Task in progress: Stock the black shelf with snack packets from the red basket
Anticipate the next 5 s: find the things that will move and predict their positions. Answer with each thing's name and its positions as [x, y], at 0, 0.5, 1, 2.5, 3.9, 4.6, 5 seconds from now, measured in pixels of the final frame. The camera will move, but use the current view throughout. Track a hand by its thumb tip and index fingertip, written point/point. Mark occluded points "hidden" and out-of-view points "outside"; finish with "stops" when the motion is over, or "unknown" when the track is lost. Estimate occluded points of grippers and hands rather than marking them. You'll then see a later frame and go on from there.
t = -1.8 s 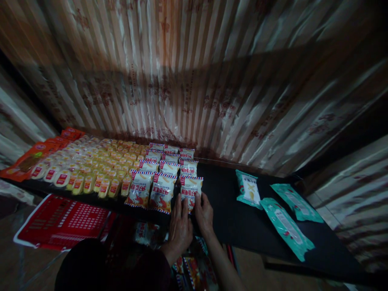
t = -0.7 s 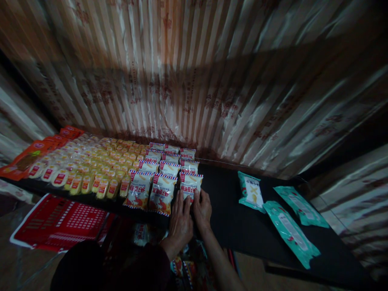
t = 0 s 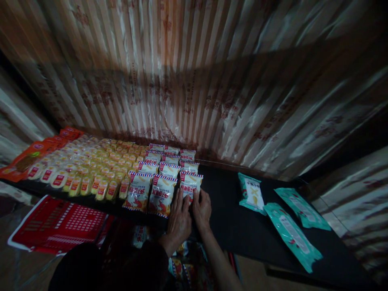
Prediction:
white snack packet with striped edges: hidden hidden hidden [160, 240] [167, 269] [170, 282] outside
left hand: [185, 214]/[189, 195] [185, 215]/[188, 195] [185, 216]/[188, 196] [152, 257]/[153, 239] [147, 263]/[147, 253] [154, 283]/[153, 282] outside/[169, 282]
right hand: [197, 191]/[195, 189] [195, 190]/[197, 185] [194, 189]/[196, 183] [160, 257]/[163, 246] [186, 261]/[184, 247] [192, 251]/[187, 242] [180, 256]/[173, 256]

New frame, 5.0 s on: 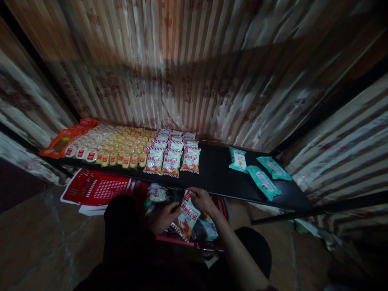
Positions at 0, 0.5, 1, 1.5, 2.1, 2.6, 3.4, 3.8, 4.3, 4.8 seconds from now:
white snack packet with striped edges: [187, 216] [179, 204] [181, 202] [181, 203] [183, 205] [185, 204] [179, 206] [177, 206] [178, 208] [187, 206]
left hand: [183, 208]/[184, 208] [176, 202]/[176, 204] unknown
right hand: [190, 192]/[185, 194] [194, 190]/[193, 186] [188, 202]/[184, 201] [188, 203]/[182, 201] [190, 204]/[183, 203] [190, 206]/[185, 204] [183, 213]/[183, 204] [182, 215]/[184, 204] [186, 214]/[185, 206] [184, 218]/[190, 203]

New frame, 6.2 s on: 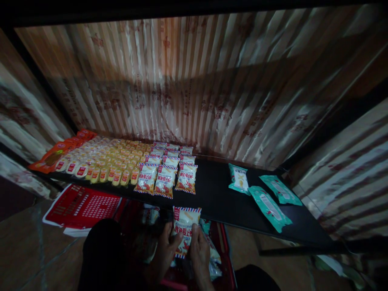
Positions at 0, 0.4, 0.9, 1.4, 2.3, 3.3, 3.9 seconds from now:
white snack packet with striped edges: [185, 231] [186, 224] [188, 216] [188, 207] [192, 191] [188, 187] [187, 186]
left hand: [183, 233]/[181, 226] [182, 219]/[181, 214] [184, 210]/[184, 208] [182, 201]/[184, 204] [183, 211]/[183, 196] [180, 210]/[186, 195] [183, 207]/[188, 194]
right hand: [195, 225]/[187, 226] [194, 222]/[187, 221] [194, 216]/[189, 216] [190, 215]/[191, 208] [194, 198]/[193, 196] [190, 193]/[191, 191] [195, 187]/[199, 182]

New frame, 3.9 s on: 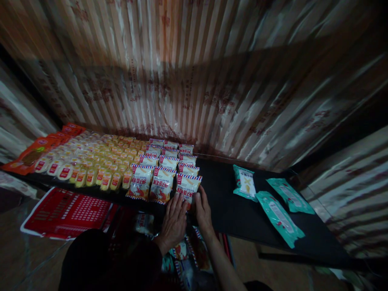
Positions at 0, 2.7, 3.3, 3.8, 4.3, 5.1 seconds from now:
white snack packet with striped edges: hidden [131, 232] [147, 224] [157, 237] [162, 268] [162, 267]
left hand: [182, 216]/[188, 201] [151, 251]/[154, 240] unknown
right hand: [196, 194]/[199, 186] [156, 249]/[153, 238] [152, 229]/[154, 224] [169, 229]/[170, 230] [176, 243]/[177, 243] [167, 257]/[165, 246]

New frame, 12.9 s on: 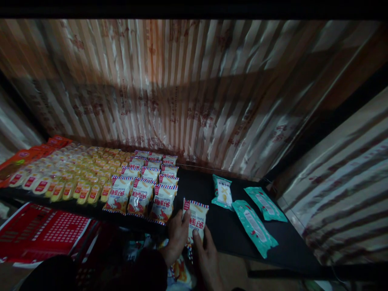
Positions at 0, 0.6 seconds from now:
white snack packet with striped edges: [194, 224] [197, 206]
left hand: [188, 209]/[190, 218] [189, 201]/[184, 196]
right hand: [197, 230]/[199, 222] [198, 210]/[201, 205]

